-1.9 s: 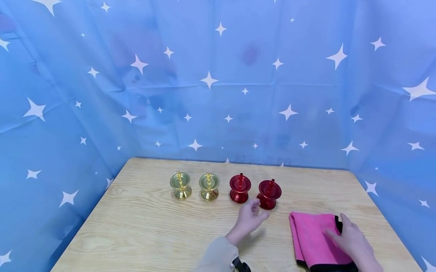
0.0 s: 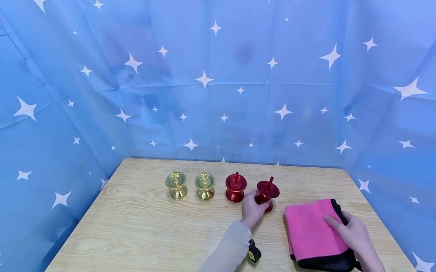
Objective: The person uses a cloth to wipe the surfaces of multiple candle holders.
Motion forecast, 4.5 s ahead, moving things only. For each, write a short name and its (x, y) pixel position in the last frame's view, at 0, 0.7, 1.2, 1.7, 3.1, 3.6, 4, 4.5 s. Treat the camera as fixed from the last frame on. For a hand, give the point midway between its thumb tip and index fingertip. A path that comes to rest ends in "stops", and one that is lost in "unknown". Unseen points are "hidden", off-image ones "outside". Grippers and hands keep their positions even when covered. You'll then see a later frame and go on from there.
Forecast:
pink cloth with black edging: (316, 233) (301, 199) (287, 195) (283, 202) (277, 206) (278, 197) (272, 201) (275, 190)
red metal candle holder: (266, 194) (271, 197) (270, 195) (269, 193) (265, 197) (264, 194) (259, 192) (258, 192)
right hand: (335, 213) (325, 203) (299, 206) (295, 198) (288, 192) (293, 183) (285, 186) (294, 177)

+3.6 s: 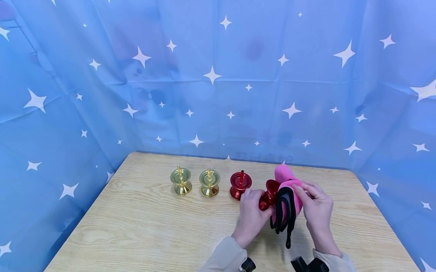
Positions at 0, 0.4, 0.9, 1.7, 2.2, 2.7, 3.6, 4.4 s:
pink cloth with black edging: (287, 199) (280, 202) (285, 192) (276, 197) (273, 193) (274, 194) (274, 201) (278, 189)
red metal candle holder: (270, 193) (265, 192) (264, 191) (259, 188) stops
left hand: (276, 201) (271, 199) (270, 197) (265, 194) stops
right hand: (300, 184) (292, 187) (301, 177) (288, 184) (276, 189) (287, 185) (286, 188) (292, 181)

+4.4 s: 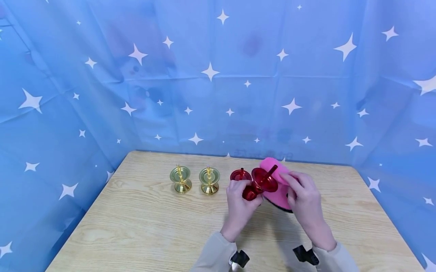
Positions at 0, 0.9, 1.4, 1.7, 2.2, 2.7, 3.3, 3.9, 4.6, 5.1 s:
pink cloth with black edging: (278, 187) (275, 208) (277, 186) (276, 193) (266, 208) (271, 204) (268, 205) (267, 198) (264, 200) (265, 203)
red metal candle holder: (260, 183) (257, 185) (262, 188) (258, 184) (256, 182) (263, 184) (260, 177) (253, 173) (261, 176) (253, 171)
left hand: (264, 190) (261, 191) (265, 195) (264, 193) (262, 191) (267, 194) (258, 187) (253, 183) (256, 183) (253, 179)
right hand: (292, 179) (281, 194) (287, 181) (286, 181) (275, 185) (282, 184) (280, 186) (274, 189) (275, 181) (276, 183)

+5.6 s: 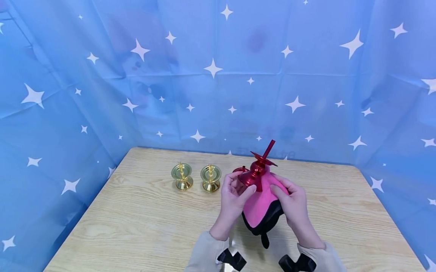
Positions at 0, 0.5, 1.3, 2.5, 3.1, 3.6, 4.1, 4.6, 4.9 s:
pink cloth with black edging: (264, 201) (264, 203) (269, 210) (286, 218) (305, 223) (308, 225) stops
red metal candle holder: (258, 170) (255, 172) (256, 178) (262, 175) (274, 179) (278, 183) stops
left hand: (254, 180) (254, 180) (259, 187) (269, 180) (281, 185) (286, 188) stops
right hand: (277, 180) (276, 183) (275, 193) (301, 201) (321, 204) (324, 206) stops

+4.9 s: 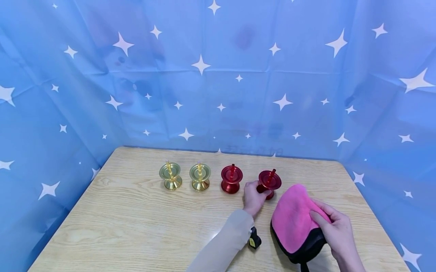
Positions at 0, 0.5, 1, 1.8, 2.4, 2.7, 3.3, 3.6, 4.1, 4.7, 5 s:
pink cloth with black edging: (297, 222) (295, 222) (294, 221) (294, 218) (292, 218) (293, 218) (291, 218) stops
left hand: (275, 187) (274, 187) (270, 187) (256, 193) (238, 189) (235, 185) (235, 182) (236, 183) stops
right hand: (313, 204) (310, 204) (309, 202) (309, 200) (308, 200) (308, 200) (307, 200) (305, 199) stops

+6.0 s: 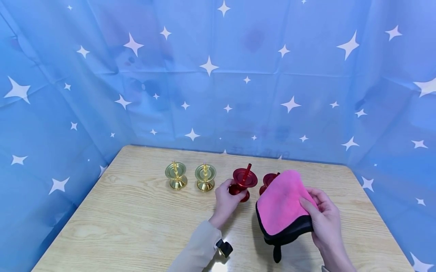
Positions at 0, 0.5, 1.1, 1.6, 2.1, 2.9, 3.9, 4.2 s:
pink cloth with black edging: (284, 206) (275, 196) (268, 191) (262, 189) (261, 194) (265, 187) (263, 192) (262, 193)
right hand: (306, 193) (295, 183) (284, 177) (274, 176) (271, 181) (281, 173) (277, 180) (272, 181)

